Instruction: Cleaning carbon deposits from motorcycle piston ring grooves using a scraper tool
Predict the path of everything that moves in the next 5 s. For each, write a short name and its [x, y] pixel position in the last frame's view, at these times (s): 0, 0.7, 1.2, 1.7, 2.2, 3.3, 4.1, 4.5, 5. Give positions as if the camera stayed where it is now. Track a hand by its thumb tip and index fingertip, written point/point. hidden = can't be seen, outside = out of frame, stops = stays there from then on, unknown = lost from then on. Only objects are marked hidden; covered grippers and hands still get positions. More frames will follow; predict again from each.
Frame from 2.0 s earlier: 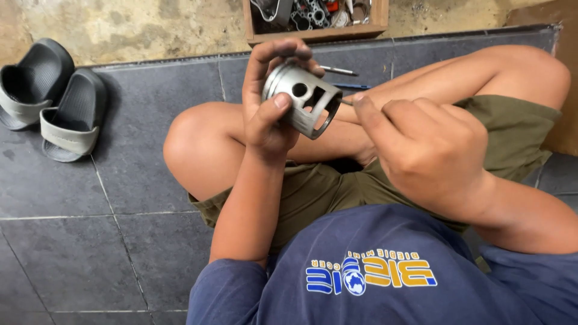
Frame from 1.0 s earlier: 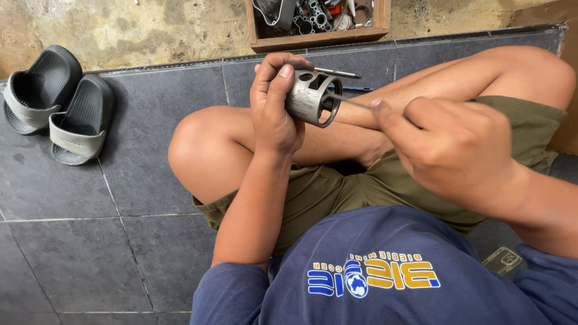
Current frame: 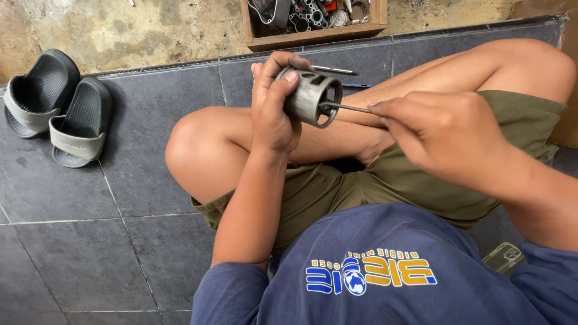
silver motorcycle piston: [312, 97] [313, 96] [315, 91] [321, 98] [321, 94] [333, 114] [310, 101] [319, 106] [314, 104]
bent metal scraper rod: [356, 108] [358, 100] [363, 96] [373, 104] [364, 109] [357, 131] [365, 128] [347, 130] [339, 126]
left hand: [290, 77]/[301, 66] [292, 85]/[299, 66] [290, 73]/[300, 63] [300, 74]/[308, 68] [297, 79]/[312, 68] [309, 86]/[334, 77] [281, 83]/[304, 65] [303, 79]/[318, 72] [296, 78]/[312, 73]
right hand: [393, 113]/[378, 106] [395, 114]/[380, 97] [394, 102]/[380, 93] [401, 112]/[389, 102] [405, 122]/[388, 108] [386, 140]/[369, 125] [404, 142]/[394, 130] [377, 147]/[361, 133] [371, 144]/[346, 121]

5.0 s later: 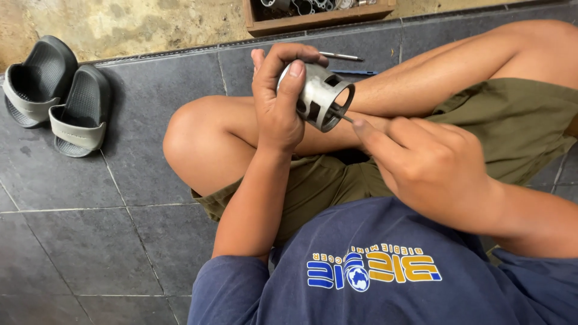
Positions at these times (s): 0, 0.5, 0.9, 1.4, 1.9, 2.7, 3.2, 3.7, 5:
silver motorcycle piston: [321, 96] [323, 95] [319, 93] [321, 93] [320, 95] [308, 94] [319, 93] [315, 94] [289, 110]
bent metal scraper rod: [347, 119] [346, 114] [339, 112] [341, 109] [339, 111] [328, 111] [343, 107] [343, 103] [327, 133]
left hand: [301, 67]/[319, 61] [305, 64]/[320, 60] [296, 66]/[315, 56] [299, 63]/[318, 54] [291, 60]/[311, 57] [285, 60]/[303, 58] [297, 65]/[312, 51] [291, 67]/[309, 53] [255, 93]/[271, 68]
right hand: [381, 139]/[355, 114] [372, 138]/[351, 111] [371, 137]/[349, 110] [373, 134]/[351, 112] [363, 125]/[349, 116] [354, 122]/[338, 115] [372, 122]/[351, 104] [371, 119]/[350, 101] [357, 155]/[333, 134]

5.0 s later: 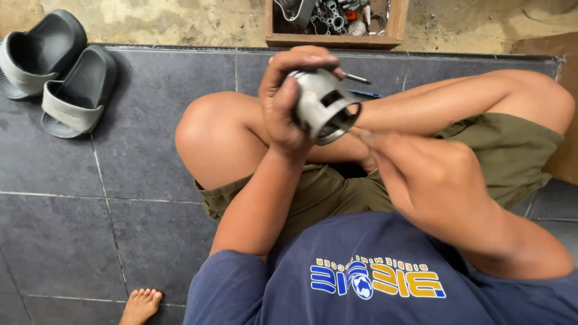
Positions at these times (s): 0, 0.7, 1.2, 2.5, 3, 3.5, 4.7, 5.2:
silver motorcycle piston: [324, 105] [310, 99] [305, 106] [320, 95] [314, 95] [319, 86] [342, 88] [330, 92]
bent metal scraper rod: [354, 132] [341, 135] [345, 146] [355, 133] [352, 131] [360, 121] [371, 120] [361, 125]
left hand: [296, 84]/[316, 64] [285, 86]/[297, 51] [285, 98]/[300, 64] [296, 78]/[312, 52] [290, 79]/[305, 52] [298, 69]/[311, 42] [331, 71]/[336, 49] [300, 76]/[327, 47]
right hand: [379, 156]/[361, 133] [374, 162]/[352, 136] [380, 175]/[367, 153] [384, 159]/[370, 140] [375, 152]/[364, 136] [391, 149]/[377, 127] [394, 136]/[383, 123] [390, 145]/[379, 130]

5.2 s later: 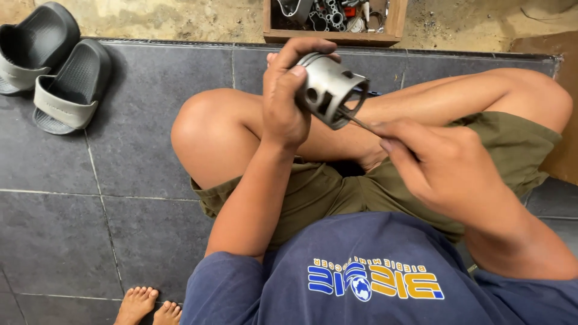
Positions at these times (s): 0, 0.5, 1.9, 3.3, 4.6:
silver motorcycle piston: [331, 91] [341, 100] [335, 96] [334, 100] [339, 101]
left hand: [302, 75]/[329, 47] [323, 84]/[347, 61] [314, 64]/[333, 56] [314, 59]/[334, 55] [321, 69]/[341, 62]
right hand: [391, 145]/[380, 130] [390, 149]/[371, 119] [393, 145]/[378, 122] [373, 133]/[360, 126] [385, 140]/[373, 120]

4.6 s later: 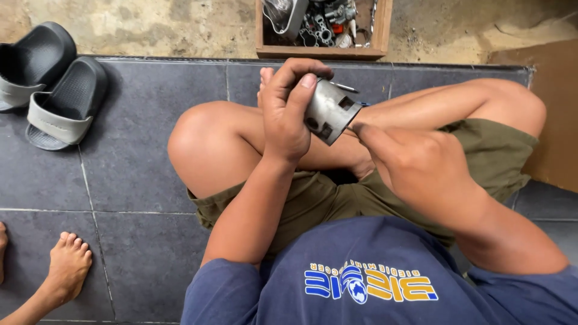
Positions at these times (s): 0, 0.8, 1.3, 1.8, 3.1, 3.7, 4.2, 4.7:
left hand: [312, 80]/[329, 74] [308, 86]/[325, 77] [311, 86]/[327, 80] [307, 82]/[325, 76] [300, 85]/[317, 77] [301, 87]/[316, 75] [300, 87]/[315, 76] [297, 92]/[311, 77]
right hand: [373, 146]/[361, 127] [365, 155]/[351, 130] [368, 148]/[356, 133] [367, 147]/[357, 139] [369, 161]/[355, 138] [371, 153]/[351, 135] [368, 150]/[356, 137] [361, 155]/[348, 134]

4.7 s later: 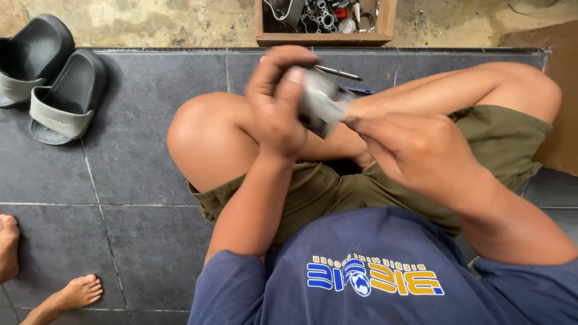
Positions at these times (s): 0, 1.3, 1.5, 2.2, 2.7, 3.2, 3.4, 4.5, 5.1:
silver motorcycle piston: [322, 103] [336, 114] [301, 96] [337, 116] [343, 112] [321, 99] [336, 108] [377, 92] [347, 86]
bent metal scraper rod: [347, 122] [366, 120] [369, 119] [362, 136] [370, 132] [360, 123] [362, 127] [400, 94] [391, 113]
left hand: [298, 78]/[313, 62] [315, 88]/[330, 72] [266, 65]/[286, 53] [315, 85]/[335, 80] [321, 85]/[335, 76] [292, 77]/[307, 62] [312, 82]/[329, 69] [350, 92]/[366, 76] [362, 106]/[340, 49]
right hand: [366, 144]/[353, 123] [363, 161]/[344, 138] [411, 143]/[394, 126] [393, 160]/[368, 131] [398, 154]/[377, 129] [393, 145]/[377, 126] [386, 143]/[370, 126] [415, 112]/[413, 99] [414, 128]/[404, 110]

